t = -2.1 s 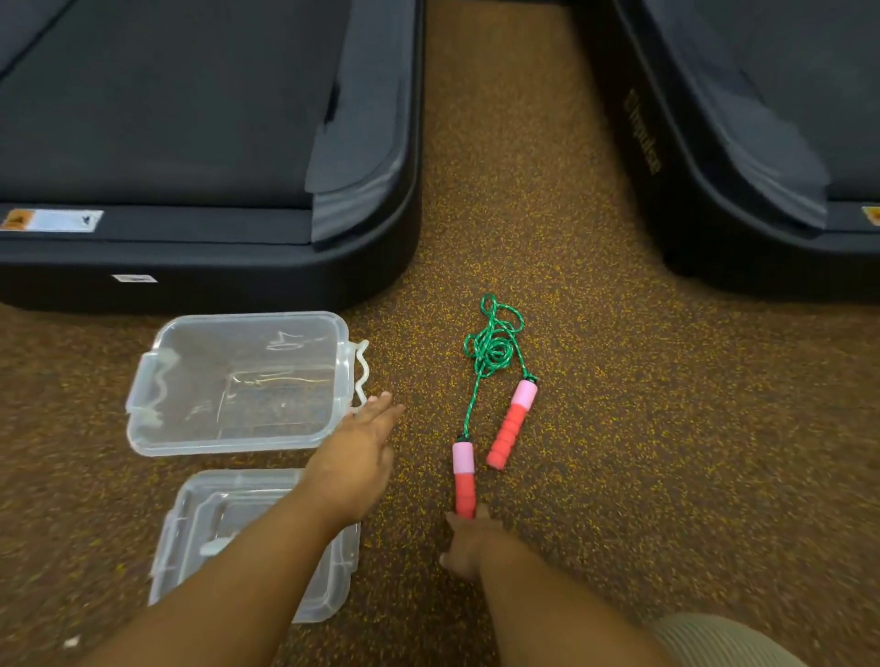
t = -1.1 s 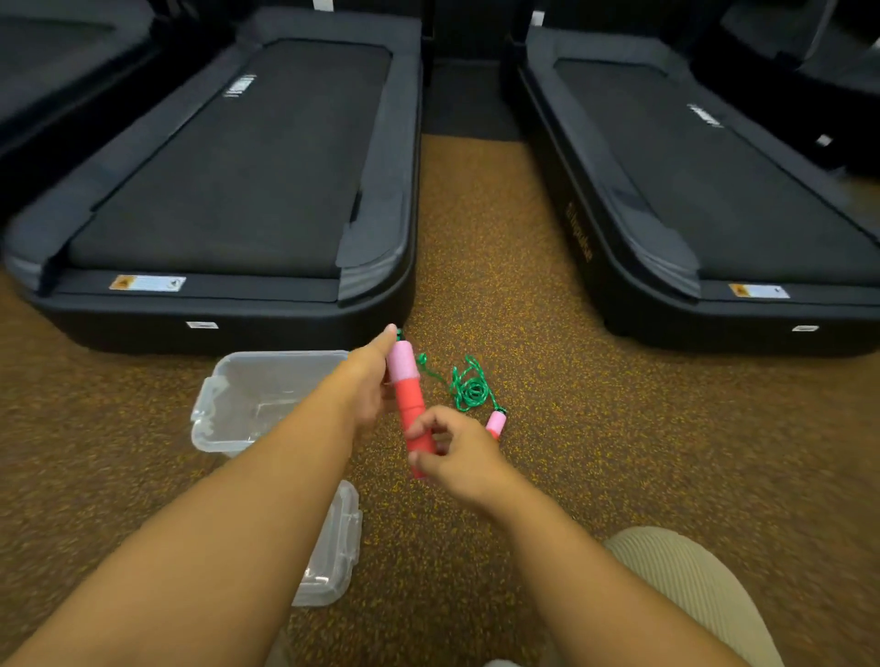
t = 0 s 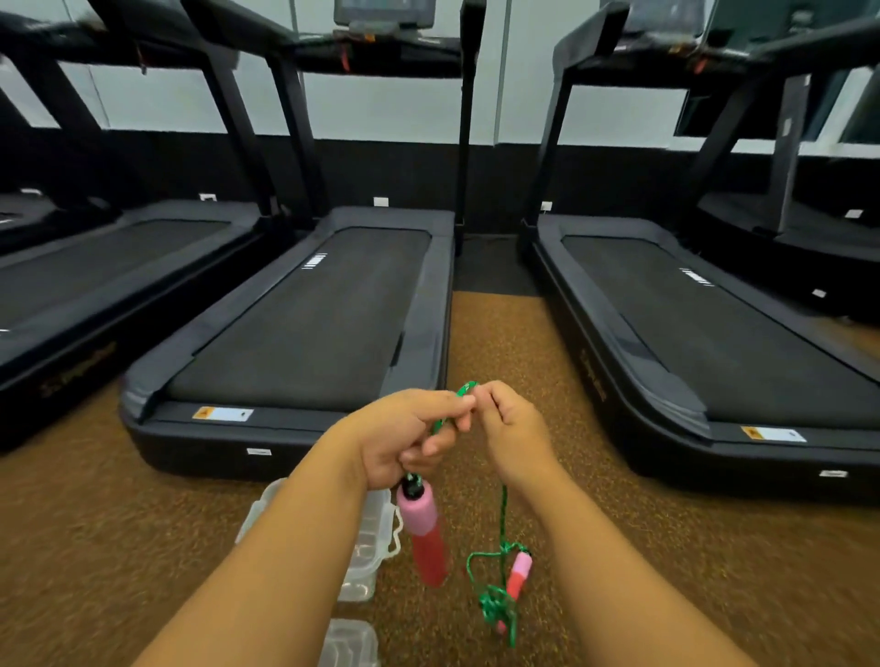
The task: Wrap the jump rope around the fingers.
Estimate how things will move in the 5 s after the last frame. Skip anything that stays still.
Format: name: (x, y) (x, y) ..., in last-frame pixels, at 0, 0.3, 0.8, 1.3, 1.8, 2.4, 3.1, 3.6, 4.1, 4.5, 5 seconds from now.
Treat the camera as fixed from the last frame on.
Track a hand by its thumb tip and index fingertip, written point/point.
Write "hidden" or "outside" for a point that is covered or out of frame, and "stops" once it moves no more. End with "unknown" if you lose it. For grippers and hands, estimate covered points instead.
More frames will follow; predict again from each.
green jump rope with pink and red handles: (437, 495) (450, 491) (451, 474) (452, 467) (448, 457) (442, 429) (429, 447) (434, 429) (417, 406) (413, 423) (426, 431)
left hand: (472, 396)/(466, 425) (478, 381)/(493, 345) (450, 331)/(469, 278) (441, 324)/(466, 275) (429, 311)/(457, 262) (443, 341)/(465, 258) (459, 314)/(501, 299) (459, 317)/(449, 218) (405, 277)/(389, 205) (430, 317)/(421, 241) (445, 296)/(464, 251)
right hand: (473, 391)/(466, 416) (487, 352)/(486, 380) (486, 383)/(470, 421) (489, 392)/(496, 400) (507, 406)/(503, 405) (470, 432)/(457, 410) (464, 349)/(474, 343) (474, 374)/(451, 379) (446, 432)/(434, 410) (443, 392)/(436, 383) (476, 314)/(478, 321)

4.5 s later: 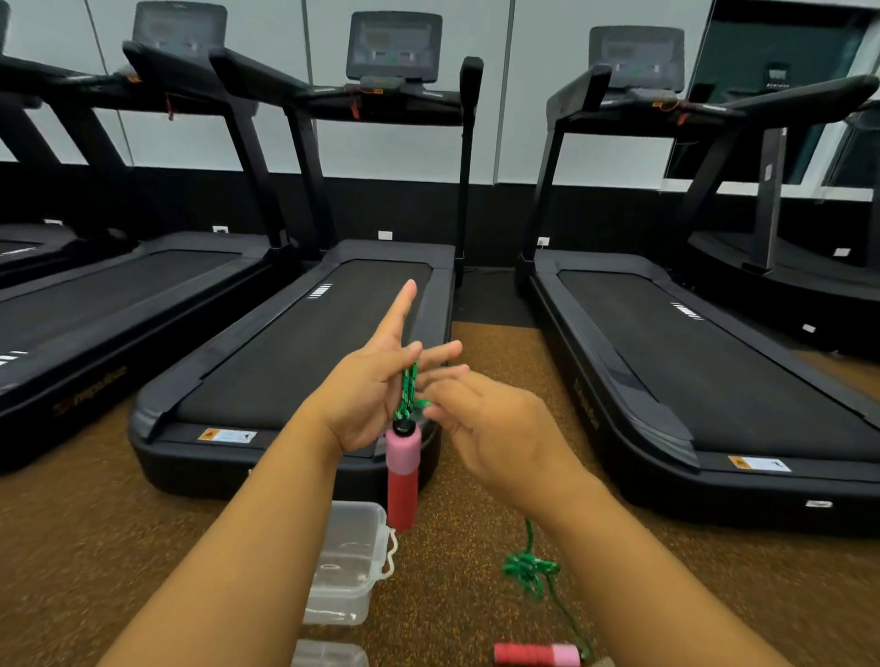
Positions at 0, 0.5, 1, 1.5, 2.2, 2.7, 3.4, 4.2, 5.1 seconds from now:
green jump rope with pink and red handles: (407, 440) (419, 449) (434, 426) (414, 406) (417, 435) (426, 422) (414, 414) (427, 430) (424, 440)
left hand: (422, 345)/(415, 281) (433, 327)/(451, 290) (451, 335)/(420, 253) (411, 321)/(387, 250) (433, 318)/(451, 287) (460, 331)/(449, 255) (452, 363)/(437, 265) (466, 356)/(458, 263) (431, 327)/(441, 297)
right hand: (430, 407)/(425, 401) (461, 343)/(463, 349) (450, 401)/(428, 362) (440, 433)/(431, 401) (442, 361)/(441, 358) (466, 382)/(438, 366) (473, 379)/(466, 398) (443, 411)/(441, 422) (432, 384)/(447, 373)

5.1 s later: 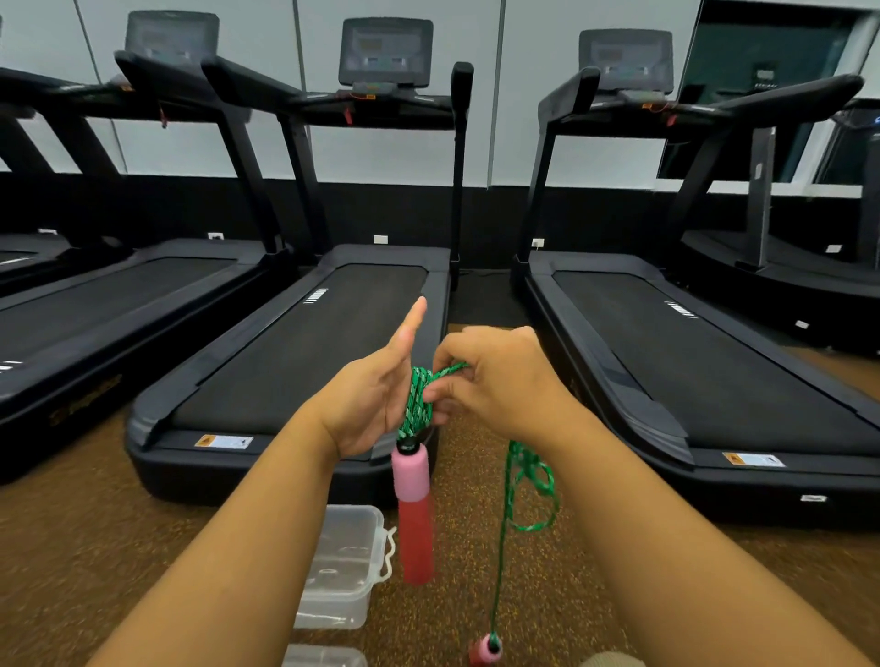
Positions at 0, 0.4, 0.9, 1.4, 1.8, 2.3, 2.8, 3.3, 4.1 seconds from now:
green jump rope with pink and red handles: (415, 440) (420, 429) (404, 399) (382, 390) (414, 412) (417, 406) (414, 413) (413, 415) (396, 383)
left hand: (419, 328)/(430, 299) (444, 359)/(451, 285) (426, 300)/(427, 241) (395, 277)/(392, 222) (442, 309)/(448, 261) (436, 308)/(438, 258) (410, 294)/(421, 267) (411, 286)/(453, 264) (424, 315)/(385, 212)
right hand: (422, 385)/(437, 374) (457, 352)/(447, 360) (433, 463)/(442, 445) (479, 511)/(475, 493) (471, 414)/(451, 402) (439, 379)/(425, 350) (414, 389)/(430, 384) (467, 325)/(450, 322) (427, 411)/(406, 367)

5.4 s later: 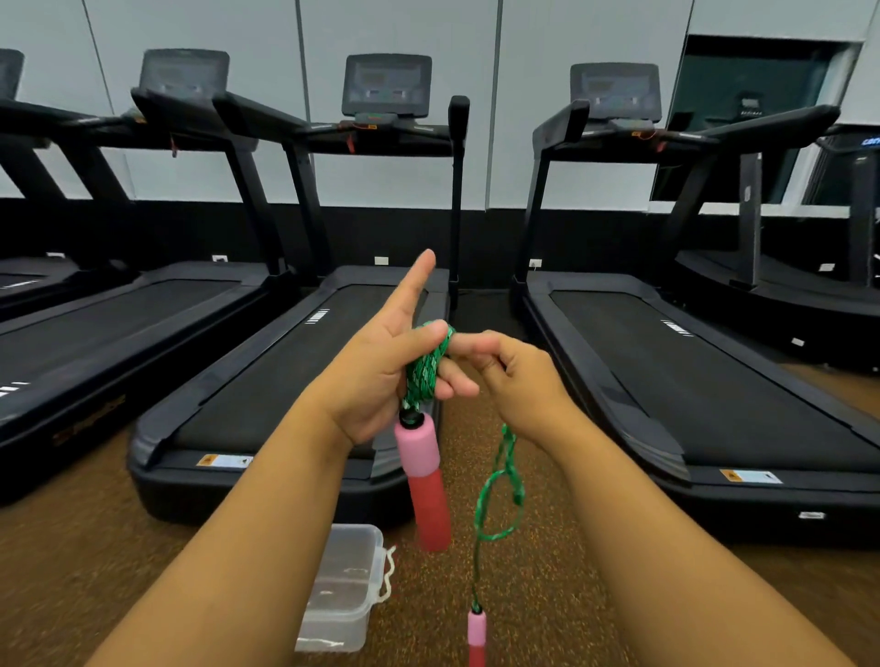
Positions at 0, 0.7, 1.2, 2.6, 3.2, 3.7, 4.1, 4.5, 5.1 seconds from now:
green jump rope with pink and red handles: (417, 415) (403, 381) (401, 407) (413, 419) (397, 387) (398, 399) (415, 416) (410, 407) (383, 375)
left hand: (450, 329)/(440, 254) (400, 285)/(342, 219) (406, 295)/(399, 259) (455, 341)/(460, 275) (412, 323)/(376, 238) (373, 288)/(381, 248) (411, 310)/(424, 271) (436, 334)/(430, 257) (384, 291)/(379, 222)
right hand: (468, 349)/(450, 351) (433, 403)/(421, 410) (425, 395)/(414, 393) (487, 331)/(483, 350) (416, 428)/(429, 435) (409, 423)/(433, 430) (435, 348)/(445, 346) (462, 330)/(447, 345) (478, 359)/(443, 393)

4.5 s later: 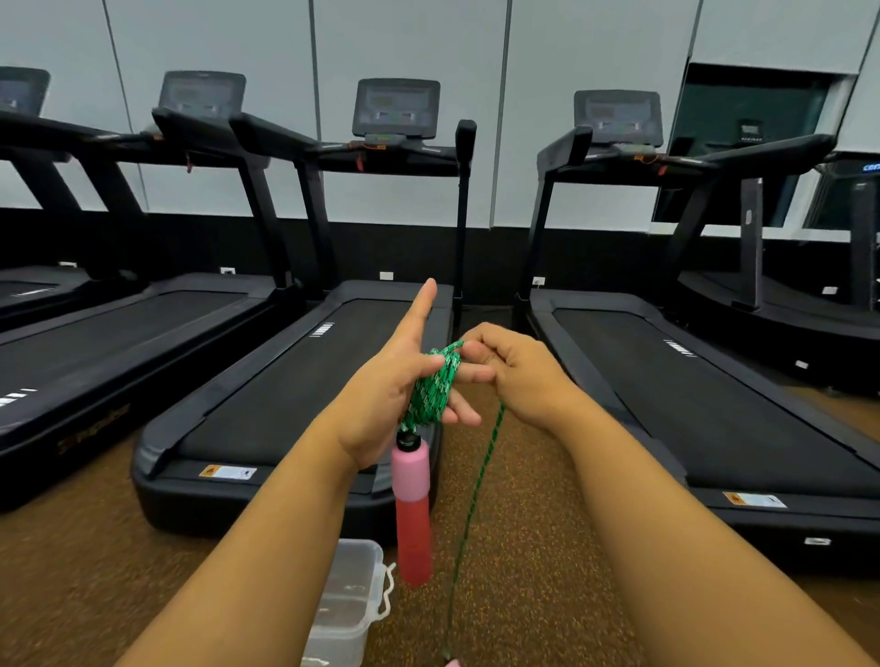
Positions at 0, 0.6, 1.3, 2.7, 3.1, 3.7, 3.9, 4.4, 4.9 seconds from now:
green jump rope with pink and red handles: (417, 421) (392, 390) (390, 388) (406, 427) (412, 424) (398, 387) (390, 389) (387, 419) (398, 427)
left hand: (443, 352)/(439, 278) (395, 310)/(392, 244) (395, 308)/(391, 241) (414, 342)/(414, 293) (443, 353)/(435, 281) (401, 334)/(368, 248) (394, 345)/(361, 254) (416, 349)/(391, 279) (415, 347)/(417, 286)
right hand: (468, 348)/(453, 361) (483, 376)/(449, 409) (449, 439)/(455, 413) (425, 357)/(428, 357) (451, 347)/(433, 352) (417, 409)/(401, 386) (409, 412)/(398, 398) (403, 394)/(410, 388) (443, 332)/(435, 335)

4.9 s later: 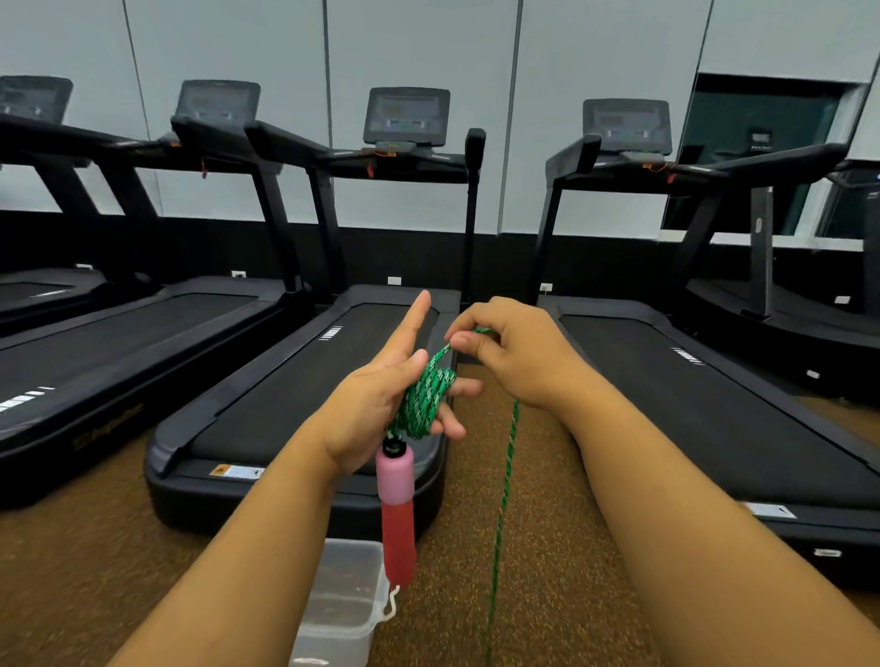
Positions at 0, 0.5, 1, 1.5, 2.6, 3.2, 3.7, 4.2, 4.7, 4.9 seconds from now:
green jump rope with pink and red handles: (410, 426) (417, 388) (396, 389) (398, 428) (393, 388) (406, 422) (421, 443) (413, 410) (400, 392) (388, 389)
left hand: (428, 349)/(429, 291) (430, 331)/(390, 247) (412, 330)/(376, 251) (401, 335)/(412, 299) (390, 318)/(364, 251) (406, 343)/(399, 293) (426, 357)/(436, 313) (427, 339)/(407, 270) (417, 345)/(361, 266) (403, 344)/(351, 263)
right hand: (454, 335)/(446, 338) (443, 393)/(428, 371) (414, 418)/(425, 429) (412, 382)/(424, 374) (419, 407)/(406, 369) (412, 442)/(434, 445) (449, 351)/(443, 349) (453, 382)/(435, 372) (429, 420)/(416, 398) (416, 434)/(406, 417)

